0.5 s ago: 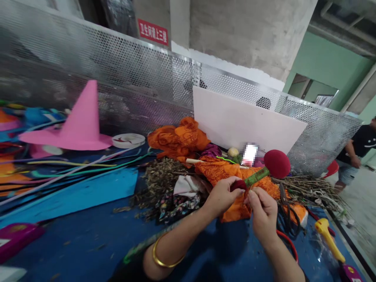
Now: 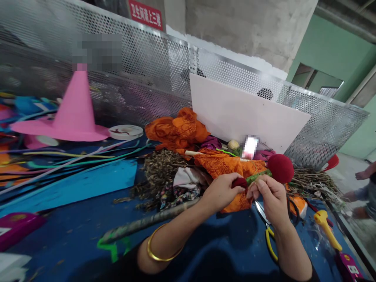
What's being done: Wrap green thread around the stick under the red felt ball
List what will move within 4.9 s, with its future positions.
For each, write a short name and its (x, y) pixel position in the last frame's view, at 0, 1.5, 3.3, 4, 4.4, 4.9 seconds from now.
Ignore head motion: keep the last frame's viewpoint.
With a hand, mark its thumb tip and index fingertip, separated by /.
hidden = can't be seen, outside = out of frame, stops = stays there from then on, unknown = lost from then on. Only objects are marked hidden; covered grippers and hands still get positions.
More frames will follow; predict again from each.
stick with red felt ball: (249, 181) (237, 198) (246, 182) (246, 173) (245, 172) (243, 170)
left hand: (242, 189)/(244, 188) (245, 195)/(251, 190) (243, 191)/(245, 183) (240, 184)/(240, 174) stops
right hand: (257, 181)/(251, 195) (255, 171)/(248, 176) unknown

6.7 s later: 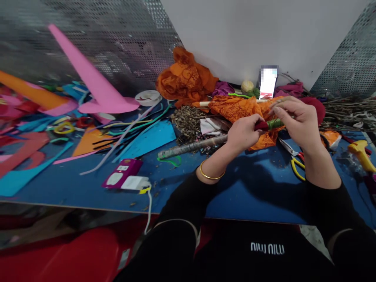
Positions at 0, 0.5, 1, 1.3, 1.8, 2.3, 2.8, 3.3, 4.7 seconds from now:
stick with red felt ball: (264, 125) (264, 126) (266, 123) (265, 115) (253, 113) (261, 111) (254, 101) (266, 110) (265, 125)
left hand: (263, 131)/(264, 127) (263, 131)/(264, 126) (263, 127)/(267, 116) (258, 119)/(262, 114) (246, 118)/(253, 111) (258, 122)/(261, 111) (252, 113)/(254, 103) (261, 119)/(263, 111) (263, 128)/(264, 123)
right hand: (274, 108)/(270, 116) (273, 105)/(272, 114) (276, 103)/(276, 114) (286, 100)/(287, 111) (325, 97)/(328, 101) (281, 106)/(277, 103) (268, 118)/(264, 127) (284, 103)/(279, 126) (275, 103)/(267, 108)

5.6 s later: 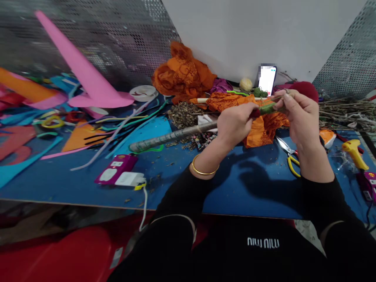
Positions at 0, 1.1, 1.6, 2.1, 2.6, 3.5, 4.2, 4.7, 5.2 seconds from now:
stick with red felt ball: (258, 111) (258, 106) (254, 97) (265, 108) (258, 111) (262, 122) (258, 113) (243, 106) (257, 105)
bundle of green thread: (260, 93) (260, 93) (260, 93) (260, 93) (260, 93) (260, 93) (260, 93) (276, 116) (293, 138)
left hand: (252, 116)/(257, 110) (254, 119)/(256, 107) (251, 110)/(252, 100) (261, 116)/(262, 99) (256, 118)/(258, 113) (262, 126)/(262, 118) (255, 117)/(259, 111) (237, 111)/(243, 105) (253, 116)/(256, 104)
right hand: (284, 93)/(277, 107) (283, 100)/(282, 105) (272, 116)/(263, 124) (282, 101)/(277, 123) (269, 105)/(264, 121) (268, 103)/(261, 105) (277, 97)/(274, 111) (312, 92)/(316, 95) (285, 99)/(284, 103)

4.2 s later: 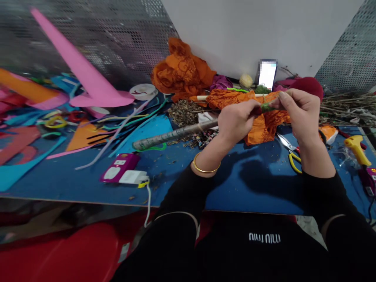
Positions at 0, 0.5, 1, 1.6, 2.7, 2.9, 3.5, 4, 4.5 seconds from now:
stick with red felt ball: (258, 110) (244, 103) (258, 101) (259, 96) (269, 104) (268, 106) (264, 105) stops
bundle of green thread: (262, 90) (280, 115) (294, 135) hidden (282, 143) stops
left hand: (255, 114)/(260, 107) (237, 108)/(243, 102) (254, 113)/(257, 100) (256, 106)/(259, 99) (263, 116)/(266, 104) (265, 120)/(263, 114) (270, 111)/(269, 101) (259, 120)/(256, 122) (260, 113)/(255, 122)
right hand: (278, 93)/(275, 107) (315, 87)/(318, 90) (287, 95)/(286, 99) (276, 109)/(266, 122) (277, 92)/(268, 99) (274, 94)/(268, 96) (271, 98)/(269, 102) (267, 99)/(264, 102) (268, 99)/(267, 104)

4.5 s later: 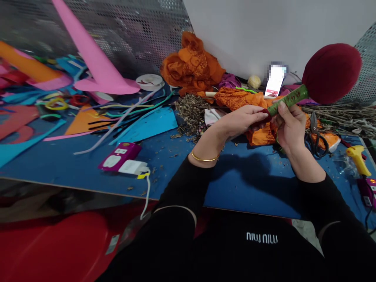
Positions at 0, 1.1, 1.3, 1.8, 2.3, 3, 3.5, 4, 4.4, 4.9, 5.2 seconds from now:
stick with red felt ball: (273, 110) (271, 110) (268, 114) (271, 121) (273, 123) (261, 105) (266, 112) (271, 107) (281, 115) (288, 130) (288, 125)
left hand: (269, 115)/(264, 124) (265, 116)/(268, 110) (264, 119)/(267, 114) (266, 125)/(269, 124) (267, 126)/(269, 118) (256, 110)/(259, 103) (259, 113)/(264, 108) (265, 109)/(270, 102) (272, 114)/(276, 110) (279, 127)/(281, 125) (279, 124)/(282, 121)
right hand: (279, 102)/(277, 107) (291, 98)/(283, 112) (290, 99)/(281, 111) (291, 97)/(288, 101) (281, 102)/(282, 101) (308, 96)/(307, 105) (338, 87)/(332, 94) unknown

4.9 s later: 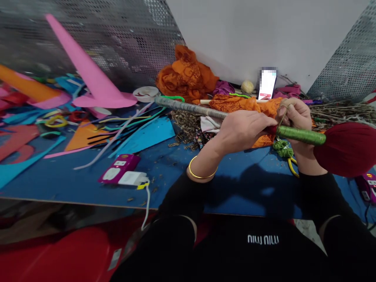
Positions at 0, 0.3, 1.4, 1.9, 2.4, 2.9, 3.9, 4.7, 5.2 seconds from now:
stick with red felt ball: (280, 131) (279, 127) (277, 123) (260, 99) (265, 109) (269, 120) (271, 124) (256, 113) (262, 113)
left hand: (270, 129)/(273, 127) (269, 127)/(273, 123) (263, 121)/(274, 118) (252, 109)/(258, 97) (259, 114)/(264, 106) (264, 120)/(266, 117) (266, 122)/(267, 119) (251, 115)/(256, 112) (255, 119)/(260, 112)
right hand: (289, 102)/(281, 112) (281, 105)/(276, 112) (270, 108)/(269, 116) (276, 124)/(265, 128) (276, 115)/(270, 131) (296, 100)/(285, 107) (279, 100)/(275, 105) (310, 107)/(309, 112) (291, 110)/(294, 110)

